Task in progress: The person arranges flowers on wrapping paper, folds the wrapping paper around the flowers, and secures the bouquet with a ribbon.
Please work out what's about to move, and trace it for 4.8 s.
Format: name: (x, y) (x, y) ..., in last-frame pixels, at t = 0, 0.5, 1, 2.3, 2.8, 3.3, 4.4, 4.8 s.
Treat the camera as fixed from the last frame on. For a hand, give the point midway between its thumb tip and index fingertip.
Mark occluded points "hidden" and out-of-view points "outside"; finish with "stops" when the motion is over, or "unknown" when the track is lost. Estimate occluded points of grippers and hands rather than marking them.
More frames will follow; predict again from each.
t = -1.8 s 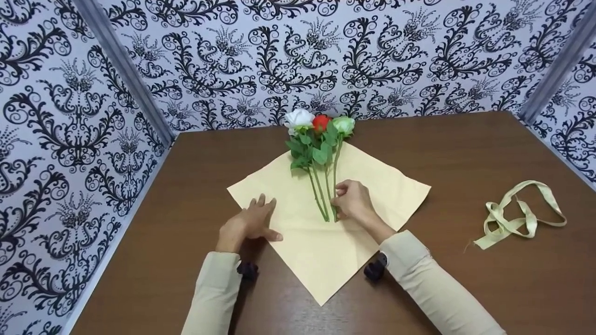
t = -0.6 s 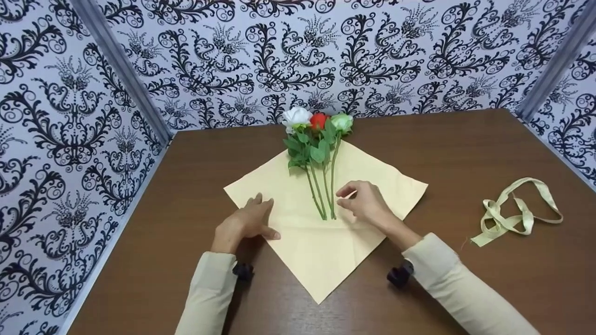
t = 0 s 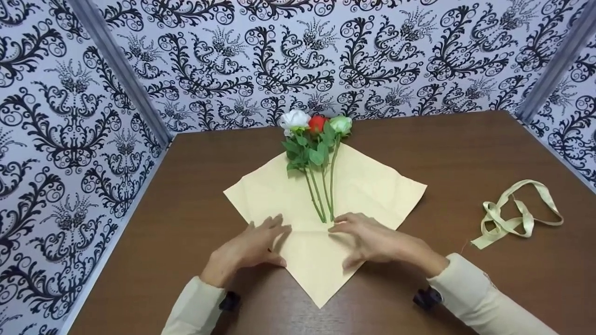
yellow and green wrapping paper: (323, 210) (324, 209) (324, 196) stops
left hand: (289, 245) (291, 250) (289, 233) (286, 211) (271, 211) stops
right hand: (338, 250) (343, 252) (345, 219) (323, 207) (343, 208) (381, 209) (342, 207) (348, 208)

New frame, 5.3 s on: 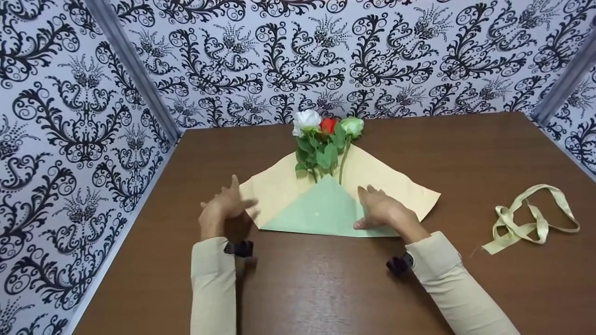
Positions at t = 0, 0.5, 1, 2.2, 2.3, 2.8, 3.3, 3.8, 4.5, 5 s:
yellow and green wrapping paper: (332, 197) (337, 196) (338, 195) (346, 196) (347, 195) (348, 194) (349, 194) (350, 206) stops
left hand: (248, 191) (275, 183) (266, 164) (309, 172) (315, 182) (340, 200) (322, 210) (310, 226) (309, 203) (307, 190)
right hand: (358, 207) (359, 208) (358, 208) (332, 211) (342, 197) (343, 184) (334, 215) (322, 224) (327, 225) (327, 226)

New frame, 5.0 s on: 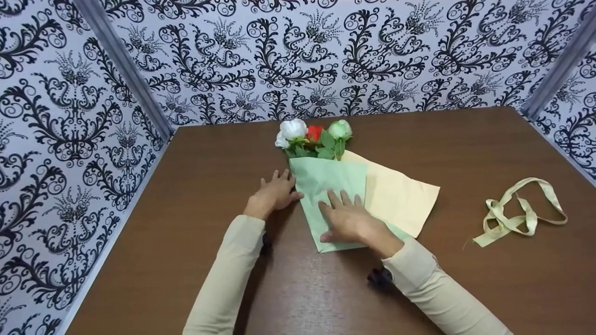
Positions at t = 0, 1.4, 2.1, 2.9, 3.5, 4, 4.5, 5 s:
left hand: (301, 186) (298, 175) stops
right hand: (320, 222) (308, 234) (309, 245) (305, 222) (302, 203) (300, 203) (297, 203) (300, 218)

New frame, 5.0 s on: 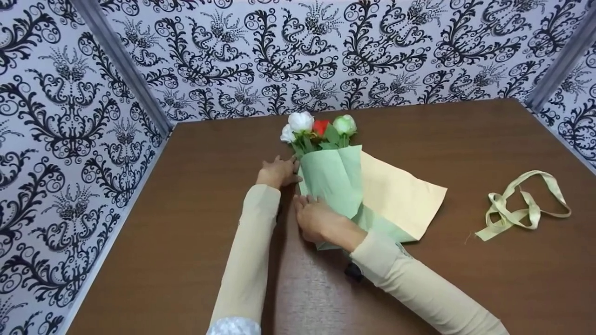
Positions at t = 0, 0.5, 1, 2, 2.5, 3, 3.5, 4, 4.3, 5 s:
left hand: (302, 171) (302, 171) (303, 171) (304, 174) (305, 175) (305, 181) (320, 181) (351, 195) (357, 204) (358, 212)
right hand: (300, 213) (310, 234) (329, 262) (329, 259) (330, 262) (330, 263) (325, 261) (372, 196) (416, 178) (421, 181)

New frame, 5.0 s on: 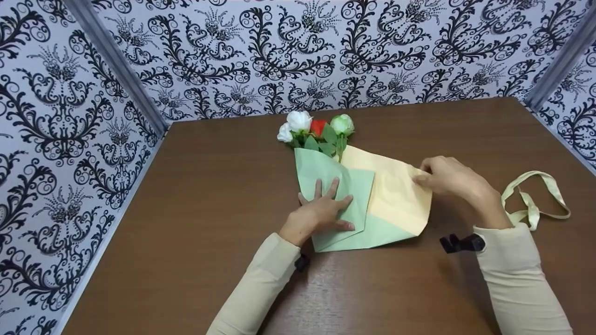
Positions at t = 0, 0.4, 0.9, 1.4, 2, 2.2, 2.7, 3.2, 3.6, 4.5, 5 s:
yellow and green wrapping paper: (348, 199) (346, 197) (344, 197) (340, 198) (335, 198) stops
left hand: (355, 214) (356, 214) (362, 218) (345, 200) (313, 192) (298, 179) (326, 220) (325, 234) (339, 227) (343, 242) (351, 240)
right hand: (419, 182) (399, 164) (381, 167) (375, 163) (346, 194) (339, 211) (339, 219) (353, 208) (354, 211) (358, 221) (360, 213)

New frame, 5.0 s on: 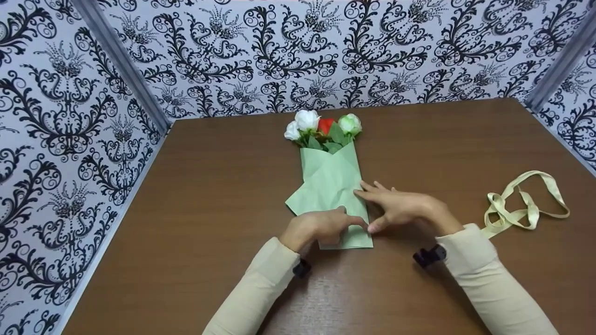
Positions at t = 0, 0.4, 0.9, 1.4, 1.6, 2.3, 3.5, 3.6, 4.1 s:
left hand: (352, 237) (357, 238) (355, 234) (348, 216) (351, 214) (351, 218) (352, 210) unknown
right hand: (362, 210) (368, 194) (362, 194) (358, 200) (357, 200) (354, 194) (350, 172) (349, 172) (354, 167)

